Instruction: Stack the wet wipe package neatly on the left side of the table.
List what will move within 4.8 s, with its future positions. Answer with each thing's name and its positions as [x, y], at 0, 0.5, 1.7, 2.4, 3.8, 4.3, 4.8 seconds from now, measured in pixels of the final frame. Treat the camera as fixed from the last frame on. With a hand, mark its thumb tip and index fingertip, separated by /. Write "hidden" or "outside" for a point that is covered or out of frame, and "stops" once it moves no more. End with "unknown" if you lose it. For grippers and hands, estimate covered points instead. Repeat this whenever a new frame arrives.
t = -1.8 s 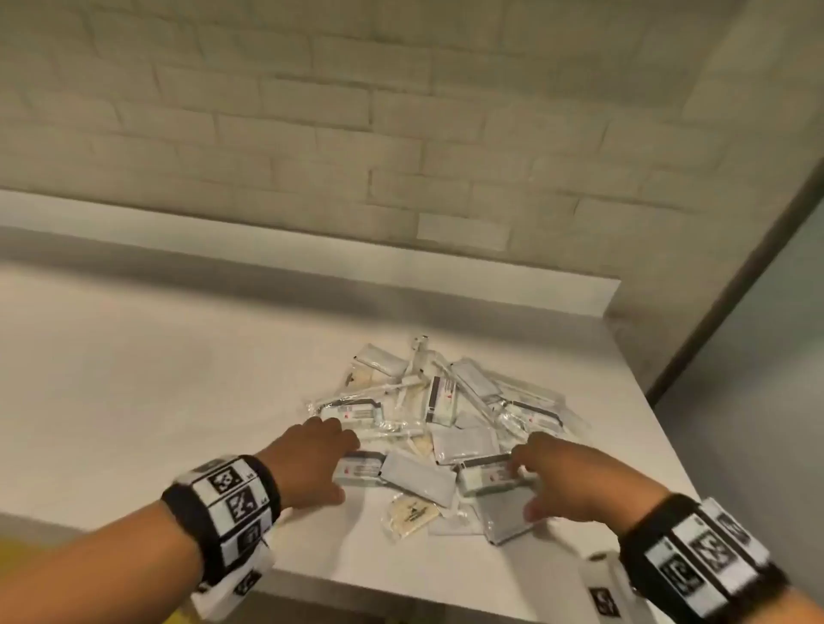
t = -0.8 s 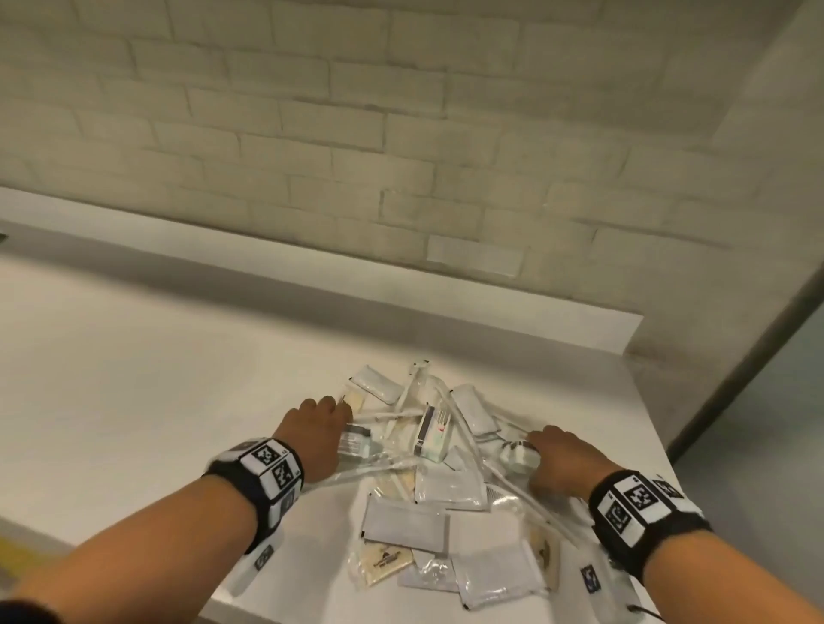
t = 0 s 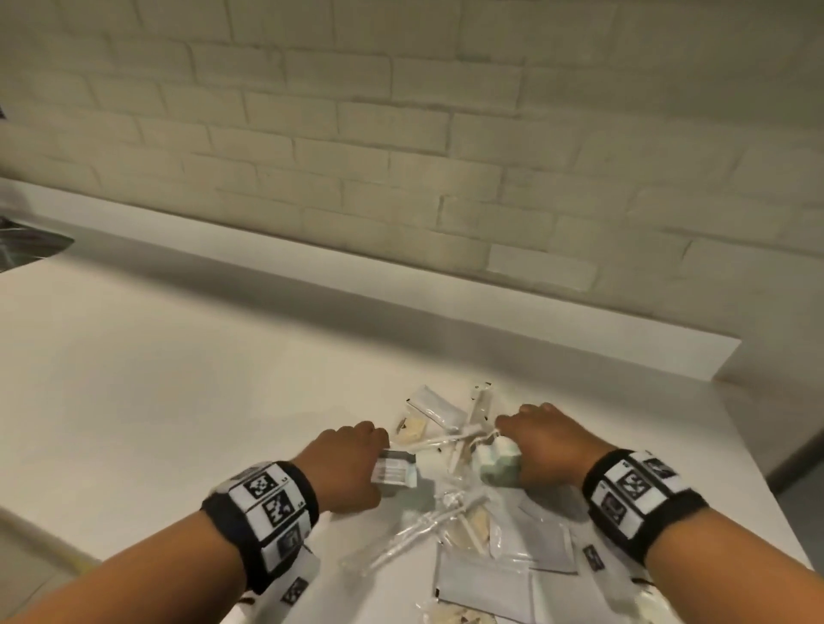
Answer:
teal wet wipe pack: [394, 471] [305, 426] [319, 418] [317, 452] [318, 458] [324, 462] [324, 462]
teal wet wipe pack: hidden hidden hidden [330, 425] [331, 430] [341, 434] [344, 434]
teal wet wipe pack: [497, 461] [355, 446] [368, 421] [358, 412] stops
teal wet wipe pack: hidden hidden hidden hidden hidden [374, 398] [363, 378]
left hand: [378, 484]/[383, 446] [285, 451]/[294, 409] [302, 410]/[314, 404] [310, 434]/[315, 410] [321, 437]/[332, 414] [337, 430]/[352, 411] [337, 429]/[354, 409]
right hand: [486, 473]/[488, 439] [379, 469]/[370, 430] [362, 428]/[374, 404] [380, 385]/[375, 378] [402, 388]/[402, 379] [403, 406]/[406, 406] [389, 402]/[393, 375]

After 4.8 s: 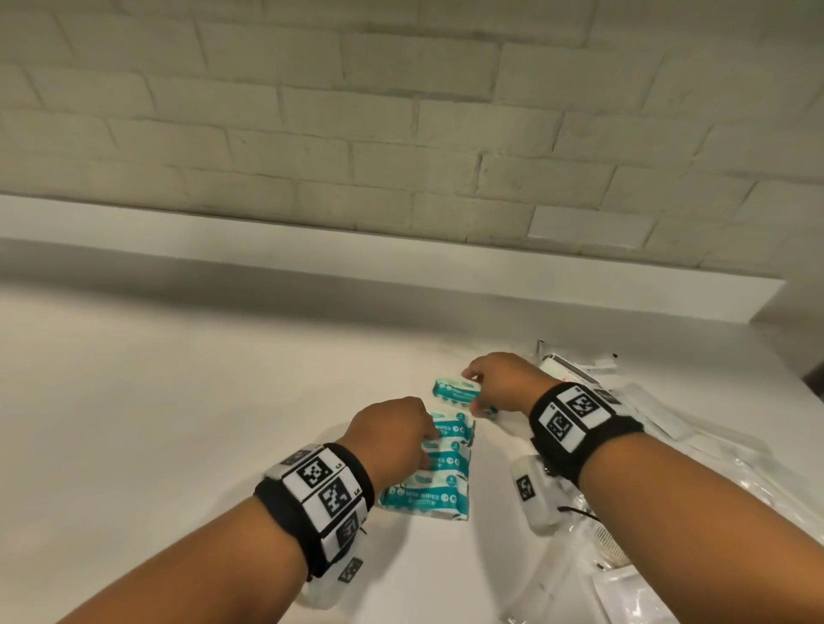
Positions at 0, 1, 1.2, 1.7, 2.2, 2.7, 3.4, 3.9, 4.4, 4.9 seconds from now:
teal wet wipe pack: [427, 497] [429, 497] [429, 498] [429, 500] [430, 502] [430, 502] [431, 502] [423, 402] [409, 355] [414, 355]
teal wet wipe pack: [443, 459] [447, 460] [447, 460] [445, 462] [447, 464] [447, 463] [447, 463] [437, 375] [413, 333] [413, 333]
teal wet wipe pack: [449, 427] [458, 428] [458, 428] [456, 428] [459, 430] [459, 431] [457, 431] [443, 353] [424, 311] [418, 313]
teal wet wipe pack: [457, 391] [442, 398] [442, 398] [445, 399] [447, 398] [450, 402] [441, 401] [426, 325] [429, 292] [421, 294]
teal wet wipe pack: hidden [518, 385] [490, 403] [458, 360] [440, 373] [443, 375] [439, 377] [426, 308] [427, 278] [423, 271]
left hand: [435, 456]/[439, 425] [434, 502]/[458, 405] [435, 502]/[458, 407] [435, 501]/[458, 404] [434, 501]/[458, 405] [435, 500]/[460, 407] [435, 494]/[456, 408] [424, 388]/[438, 338] [428, 314]/[427, 292] [403, 240]/[429, 283]
right hand: [476, 408]/[463, 374] [506, 387]/[509, 365] [484, 385]/[474, 382] [475, 352]/[460, 345] [458, 370]/[442, 367] [446, 370]/[434, 354] [467, 437]/[442, 376] [446, 334]/[437, 317] [457, 290]/[452, 282] [454, 261]/[438, 273]

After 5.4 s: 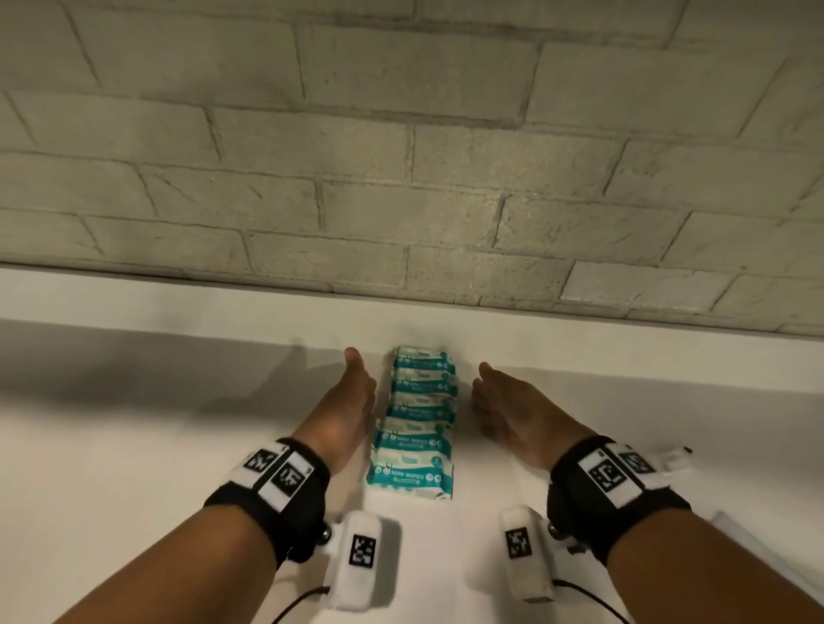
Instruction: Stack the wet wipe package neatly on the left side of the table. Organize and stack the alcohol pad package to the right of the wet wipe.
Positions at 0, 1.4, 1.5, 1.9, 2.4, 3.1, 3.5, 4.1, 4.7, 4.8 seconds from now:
teal wet wipe pack: [409, 475] [422, 474] [422, 475] [423, 475] [430, 477] [404, 460] stops
teal wet wipe pack: [413, 440] [418, 438] [421, 441] [422, 439] [434, 443] [414, 431] stops
left hand: [357, 344]/[375, 372] [376, 348]/[433, 383] [376, 339]/[429, 381] [394, 330]/[426, 372] [420, 499]/[431, 403] [533, 538]/[519, 439] outside/[614, 596] outside outside outside
right hand: [474, 368]/[470, 389] [447, 449]/[439, 392] [447, 425]/[457, 377] [442, 390]/[452, 365] [417, 408]/[417, 367] [651, 507]/[613, 447] outside/[740, 580] outside outside outside

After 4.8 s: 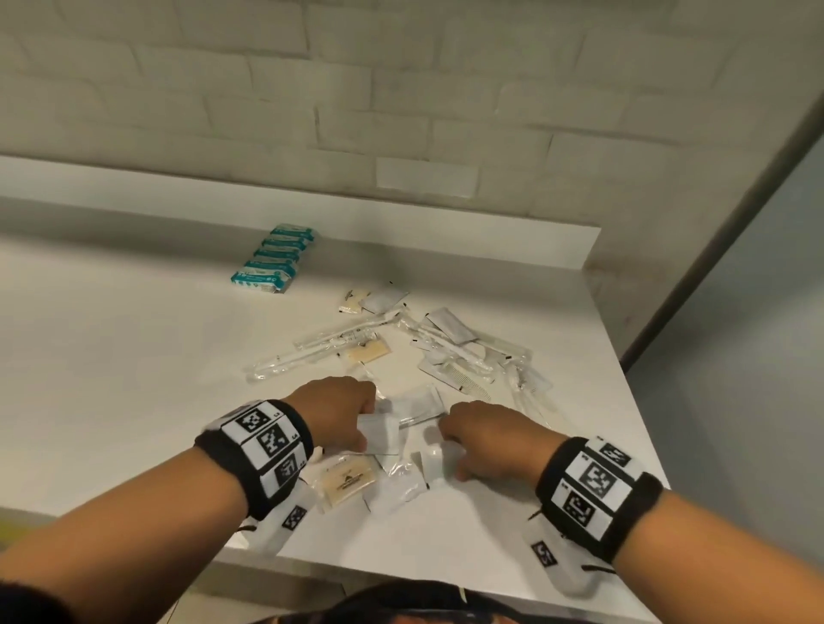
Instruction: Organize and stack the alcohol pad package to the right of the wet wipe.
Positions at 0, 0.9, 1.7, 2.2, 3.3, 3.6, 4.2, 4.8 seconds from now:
bunch of white alcohol pad sachets: [379, 431] [407, 329] [408, 303] [372, 328] [316, 272] [280, 273] [235, 250] [217, 248]
left hand: [368, 440]/[368, 413] [410, 342]/[393, 335] [402, 314]/[394, 290] [359, 340]/[360, 333] [327, 258]/[348, 255] [281, 272]/[295, 264] [240, 269]/[250, 250] [206, 252]/[228, 247]
right hand: [457, 465]/[454, 450] [455, 317]/[466, 307] [490, 319]/[490, 301] [443, 479]/[403, 451] [326, 259]/[330, 265] [292, 262]/[310, 265] [269, 234]/[262, 197] [258, 261]/[269, 251]

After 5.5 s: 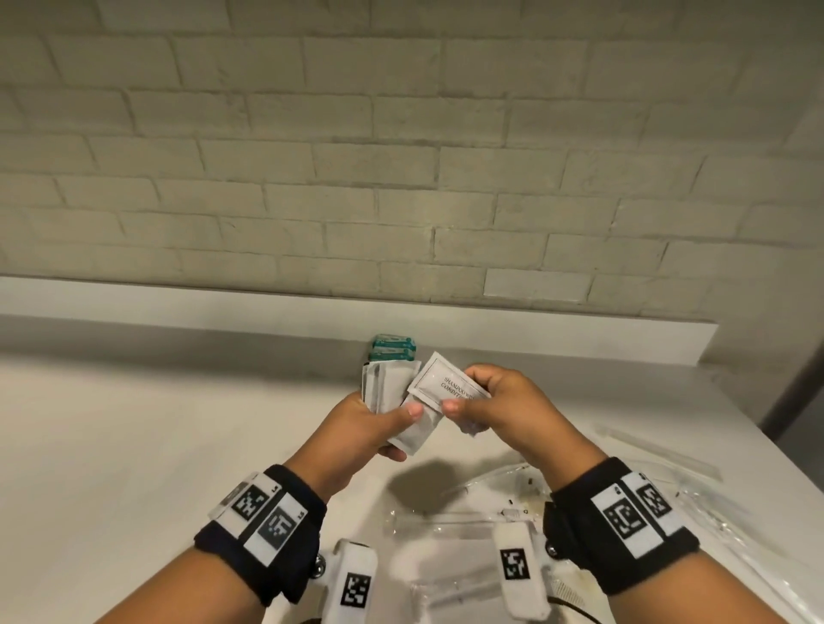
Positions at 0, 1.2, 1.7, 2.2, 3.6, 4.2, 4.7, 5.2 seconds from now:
bunch of white alcohol pad sachets: [415, 394] [412, 388] [418, 389] [420, 401] [422, 411] [481, 401] [460, 403] [428, 393]
left hand: [425, 401]/[425, 391] [412, 395]/[420, 382] [420, 395]/[428, 380] [426, 413]/[432, 400] [416, 403]/[434, 408] [388, 394]/[388, 385] [381, 401]/[386, 394] [401, 392]/[411, 390]
right hand: [444, 409]/[446, 393] [441, 379]/[452, 374] [438, 383]/[437, 368] [426, 403]/[421, 381] [427, 408]/[418, 382] [470, 393]/[462, 382] [456, 398]/[453, 381] [436, 380]/[423, 363]

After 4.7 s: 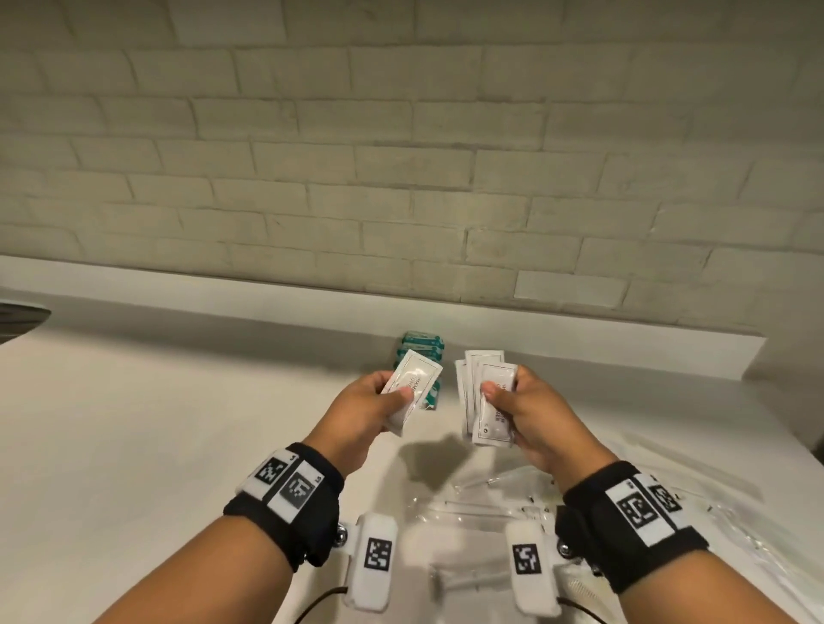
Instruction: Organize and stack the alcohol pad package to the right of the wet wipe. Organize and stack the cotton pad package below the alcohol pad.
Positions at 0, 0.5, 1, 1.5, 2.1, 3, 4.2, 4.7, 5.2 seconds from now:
bunch of white alcohol pad sachets: [485, 396] [454, 384] [443, 402] [434, 400] [443, 420] [497, 397] [492, 349] stops
left hand: [409, 390]/[414, 384] [428, 382]/[438, 381] [439, 368]/[464, 368] [441, 347]/[462, 357] [456, 363]/[484, 370] [473, 387]/[463, 376] [473, 354]/[468, 342] [476, 359]/[462, 336] [468, 336]/[476, 338]
right hand: [482, 391]/[479, 376] [463, 373]/[450, 356] [435, 368]/[438, 374] [430, 462]/[443, 318] [436, 471]/[424, 326] [507, 400]/[517, 392] [506, 364]/[498, 342] [505, 355]/[503, 344] [516, 349]/[514, 350]

